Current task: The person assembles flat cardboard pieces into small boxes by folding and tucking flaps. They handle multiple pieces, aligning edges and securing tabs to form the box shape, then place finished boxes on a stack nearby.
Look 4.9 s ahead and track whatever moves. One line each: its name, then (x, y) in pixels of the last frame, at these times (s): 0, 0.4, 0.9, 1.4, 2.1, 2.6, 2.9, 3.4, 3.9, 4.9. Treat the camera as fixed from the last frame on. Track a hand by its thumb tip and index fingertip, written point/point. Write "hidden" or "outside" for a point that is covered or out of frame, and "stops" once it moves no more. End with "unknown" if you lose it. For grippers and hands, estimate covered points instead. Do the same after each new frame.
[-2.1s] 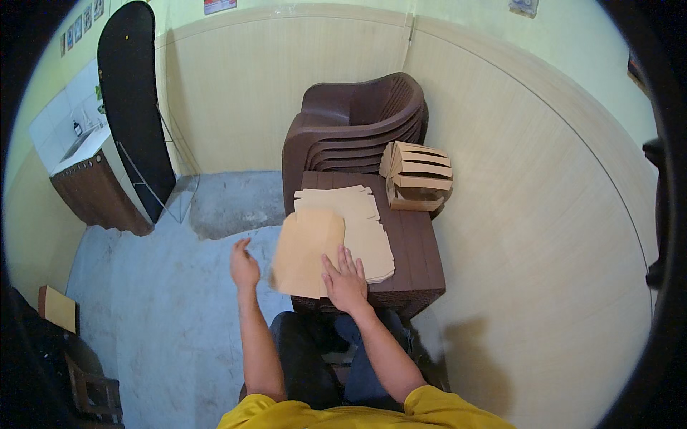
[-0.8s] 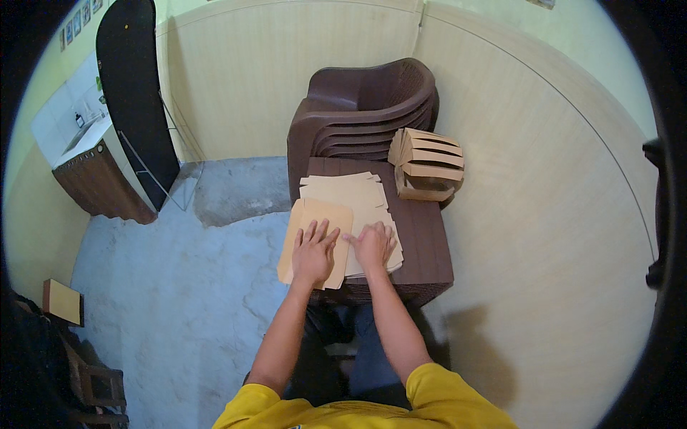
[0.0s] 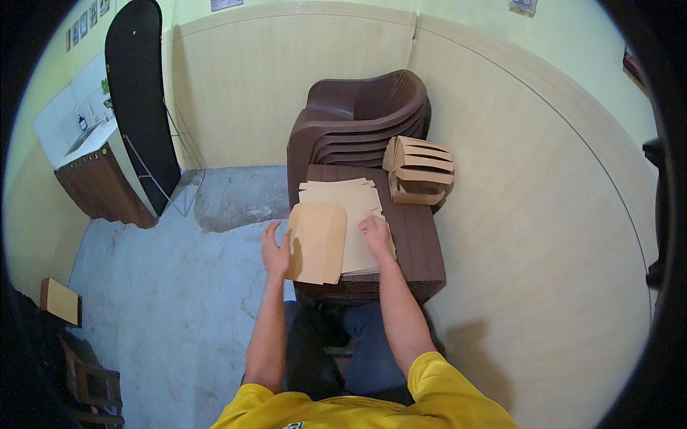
brown cardboard box blank: (316, 242) (319, 243) (316, 243) (313, 234) (396, 236) (353, 254) (346, 246) (344, 240) stops
left hand: (294, 233)/(283, 223) (304, 252)/(277, 240) (307, 256)/(278, 241) (300, 238)/(280, 218) (383, 247)/(387, 227) (355, 267)/(356, 243) (341, 251)/(340, 236) (318, 261)/(308, 247) (319, 253)/(307, 240) (331, 266)/(332, 250)
right hand: (363, 212)/(362, 225) (389, 224)/(380, 238) (429, 220)/(409, 253) (433, 222)/(420, 242) (455, 239)/(427, 285) (446, 242)/(412, 286) (382, 242)/(376, 240) (378, 252)/(388, 235) (372, 256)/(376, 246) (371, 262)/(375, 250)

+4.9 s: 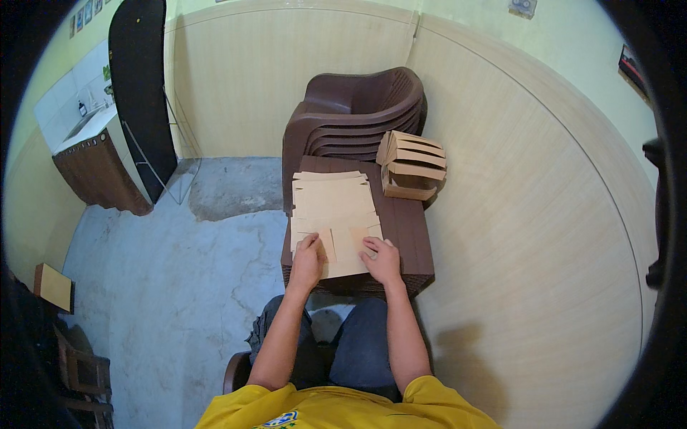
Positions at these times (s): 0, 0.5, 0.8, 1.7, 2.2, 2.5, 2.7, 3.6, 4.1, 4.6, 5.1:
brown cardboard box blank: (335, 228) (334, 226) (334, 226) (332, 230) (318, 241) (311, 238) (312, 242) (322, 250) stops
left hand: (321, 255)/(322, 239) (322, 256)/(318, 240) (325, 268)/(318, 242) (325, 271)/(326, 263) (361, 275)/(360, 271) (358, 241)/(360, 236) (341, 229)/(346, 223) (341, 241)/(340, 226) (340, 241)/(345, 228) (345, 245)/(352, 230) (345, 244)/(351, 229)
right hand: (361, 253)/(365, 241) (362, 247)/(366, 233) (360, 250)/(364, 232) (362, 253)/(363, 233) (342, 241)/(341, 223) (373, 218)/(374, 212) (369, 238)/(371, 237) (363, 235)/(373, 243) (353, 247)/(368, 242) (352, 247)/(371, 239) (355, 246)/(366, 238)

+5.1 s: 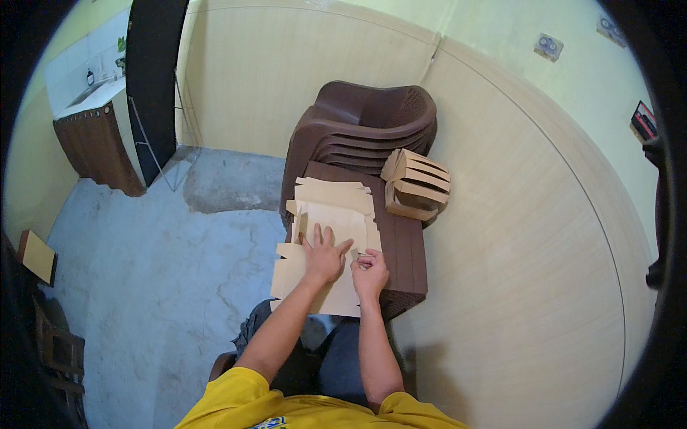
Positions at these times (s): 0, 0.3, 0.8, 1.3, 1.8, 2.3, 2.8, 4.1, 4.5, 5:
brown cardboard box blank: (321, 255) (321, 256) (322, 257) (323, 250) (322, 236) (322, 233) (320, 235) (315, 243) (309, 237) (296, 257)
left hand: (342, 254)/(349, 240) (344, 253)/(348, 239) (343, 259)/(349, 243) (341, 246)/(344, 229) (338, 250)/(343, 232) (347, 248)/(345, 237) (351, 266)/(342, 245) (340, 281)/(333, 261) (329, 250)/(326, 245) (332, 251)/(328, 240)
right hand: (352, 258)/(363, 251) (348, 263)/(350, 260) (349, 258)/(361, 260) (355, 265)/(370, 262) (355, 255)/(362, 241) (346, 264)/(348, 251) (357, 258)/(363, 255) (336, 247)/(349, 225) (345, 252)/(351, 243) (336, 254)/(340, 237)

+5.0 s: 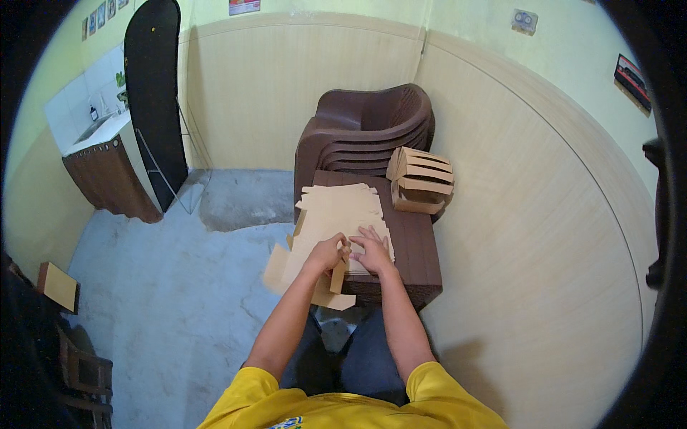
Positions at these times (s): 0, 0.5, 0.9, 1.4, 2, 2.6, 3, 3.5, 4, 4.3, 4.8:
brown cardboard box blank: (311, 263) (310, 261) (312, 260) (318, 258) (353, 256) stops
left hand: (345, 253)/(340, 243) (340, 254)/(341, 245) (342, 255)/(340, 244) (332, 240)/(333, 231) (331, 258)/(324, 251) (326, 258)/(321, 224) (327, 261)/(327, 233) (328, 255)/(327, 240) (327, 260)/(313, 237) (327, 259)/(308, 234) (326, 258)/(308, 234)
right hand: (349, 256)/(351, 239) (345, 259)/(353, 253) (348, 245)/(355, 245) (331, 275)/(343, 268) (349, 254)/(365, 242) (340, 236)/(340, 217) (342, 239)/(341, 233) (338, 252)/(338, 240) (326, 258)/(323, 237) (334, 256)/(334, 235) (327, 261)/(327, 239)

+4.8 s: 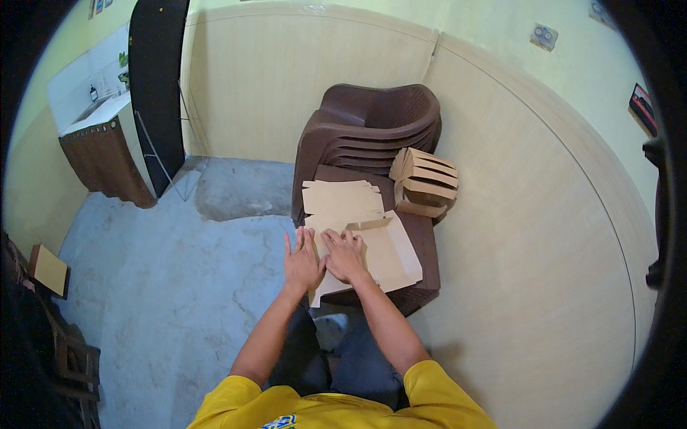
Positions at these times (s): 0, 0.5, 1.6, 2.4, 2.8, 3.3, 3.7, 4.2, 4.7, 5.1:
brown cardboard box blank: (359, 255) (356, 245) (353, 237) (348, 227) (343, 220) (312, 229) (309, 241) stops
left hand: (325, 255)/(308, 230) (327, 252)/(311, 232) (332, 280)/(328, 265) (331, 266)/(330, 263) (325, 254)/(329, 250) (341, 269)/(344, 264) (350, 270)/(349, 246) (347, 267)/(349, 242) (346, 269)/(347, 242) (353, 278)/(348, 241)
right hand: (326, 259)/(327, 236) (334, 272)/(342, 257) (384, 260)/(382, 255) (360, 269)/(362, 265) (356, 253)/(366, 248) (353, 237)/(367, 231) (354, 259)/(360, 252) (354, 267)/(368, 267) (354, 231)/(365, 234) (356, 231)/(363, 225)

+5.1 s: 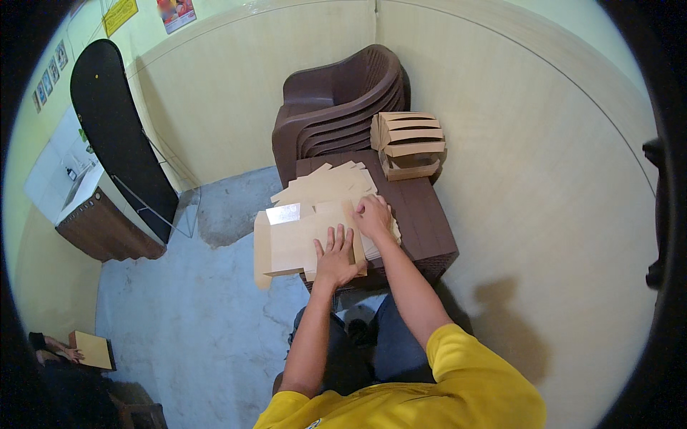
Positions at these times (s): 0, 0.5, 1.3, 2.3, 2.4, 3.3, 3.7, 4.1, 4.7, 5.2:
brown cardboard box blank: (309, 239) (312, 237) (311, 237) (306, 236) (306, 237) (309, 234) (324, 211) stops
left hand: (364, 264)/(348, 229) (368, 277)/(358, 242) (367, 243)/(351, 235) (360, 232)/(341, 224) (360, 233)/(341, 225) (358, 239)/(346, 221) (342, 242)/(348, 229) (360, 239)/(352, 222) (364, 240)/(360, 226) (366, 238)/(367, 229)
right hand: (353, 216)/(359, 207) (371, 267)/(362, 252) (364, 237)/(369, 221) (367, 233)/(373, 229) (367, 234)/(374, 229) (381, 223)/(383, 219) (382, 225)/(383, 215) (379, 228)/(381, 221) (385, 233)/(390, 219) (387, 232)/(391, 220)

